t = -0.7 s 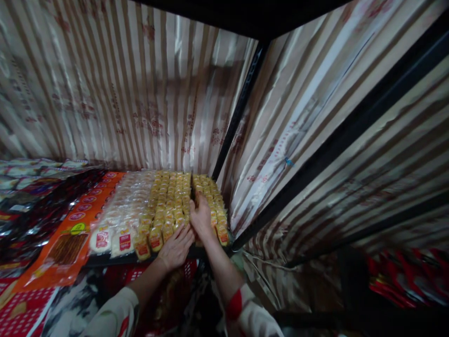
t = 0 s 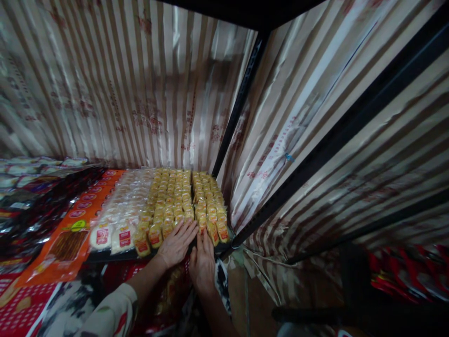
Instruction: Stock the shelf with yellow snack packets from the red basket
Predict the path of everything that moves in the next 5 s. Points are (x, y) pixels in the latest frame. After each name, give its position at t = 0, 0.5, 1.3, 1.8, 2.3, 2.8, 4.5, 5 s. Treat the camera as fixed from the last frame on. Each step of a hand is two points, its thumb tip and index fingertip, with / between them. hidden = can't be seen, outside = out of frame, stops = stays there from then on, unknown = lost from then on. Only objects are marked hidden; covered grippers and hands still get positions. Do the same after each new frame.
left hand: (189, 243)/(198, 229) (190, 244)/(198, 230) (201, 244)/(206, 235) (199, 247)/(205, 236) (200, 247)/(205, 236) (197, 247)/(203, 239) (198, 245)/(204, 232) (198, 246)/(204, 232)
right hand: (196, 248)/(197, 232) (196, 247)/(199, 228) (205, 246)/(206, 228) (201, 233)/(205, 223) (201, 226)/(205, 218) (201, 215)/(203, 211) unknown

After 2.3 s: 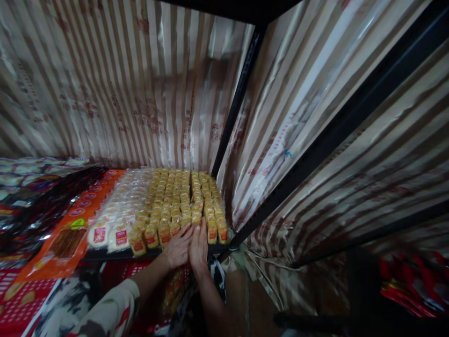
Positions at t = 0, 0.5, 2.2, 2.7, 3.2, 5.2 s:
right hand: (198, 227)/(202, 218) (198, 215)/(201, 211) unknown

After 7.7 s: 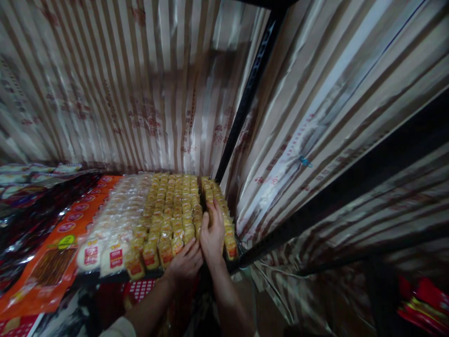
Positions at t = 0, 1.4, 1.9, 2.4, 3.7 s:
row of yellow snack packets: (210, 199) (213, 215) (212, 214) (212, 214) (209, 210)
left hand: (201, 265)/(208, 252) (200, 266)/(207, 252) (210, 271)/(217, 260) (209, 269)/(218, 255) (211, 270)/(214, 257)
right hand: (207, 215)/(206, 203) (216, 263)/(221, 244) (220, 262)/(223, 246) (219, 255)/(222, 244) (217, 230)/(214, 222)

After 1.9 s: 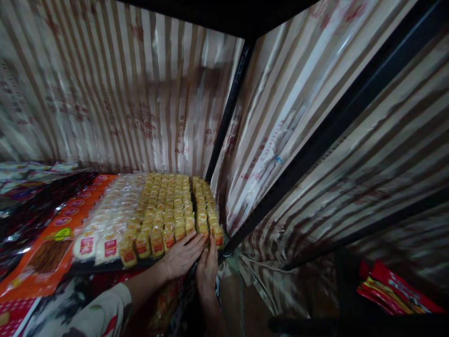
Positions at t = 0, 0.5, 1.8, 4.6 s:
left hand: (198, 257)/(204, 248) (197, 256)/(206, 244) (199, 257)/(202, 246) (198, 253)/(204, 237)
right hand: (207, 250)/(210, 237) (206, 243)/(209, 235) (205, 221)/(203, 216) unknown

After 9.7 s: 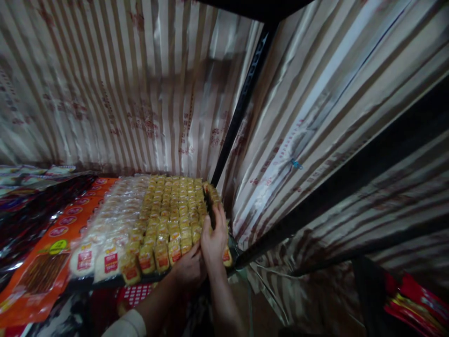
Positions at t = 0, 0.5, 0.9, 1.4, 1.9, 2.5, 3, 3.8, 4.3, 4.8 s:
row of yellow snack packets: (217, 201) (219, 213) (219, 213) (219, 213) (218, 213) (218, 212) (218, 211) (214, 209) hidden hidden
right hand: (212, 217)/(214, 206) (220, 260)/(225, 242) (220, 251)/(227, 234) (218, 243)/(227, 235) (218, 243)/(228, 231) (221, 243)/(229, 231) (221, 244)/(229, 230) (224, 241)/(222, 227) unknown

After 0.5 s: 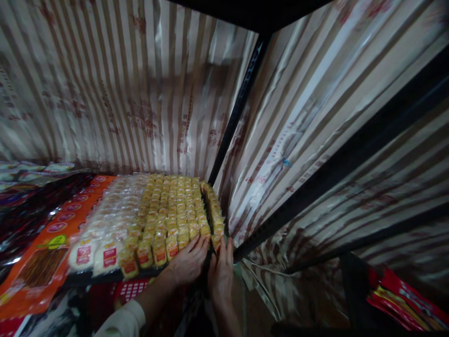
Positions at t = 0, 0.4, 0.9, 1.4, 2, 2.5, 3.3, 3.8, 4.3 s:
left hand: (204, 264)/(209, 246) (205, 264)/(210, 247) (205, 264)/(211, 246) (205, 264)/(209, 246) (205, 265)/(210, 247) (206, 268)/(213, 252) (211, 267)/(217, 251) stops
right hand: (216, 255)/(221, 238) (216, 246)/(223, 231) (214, 239)/(223, 232) (214, 239)/(224, 228) (217, 239)/(225, 228) (217, 240)/(225, 227) (220, 237)/(218, 224) unknown

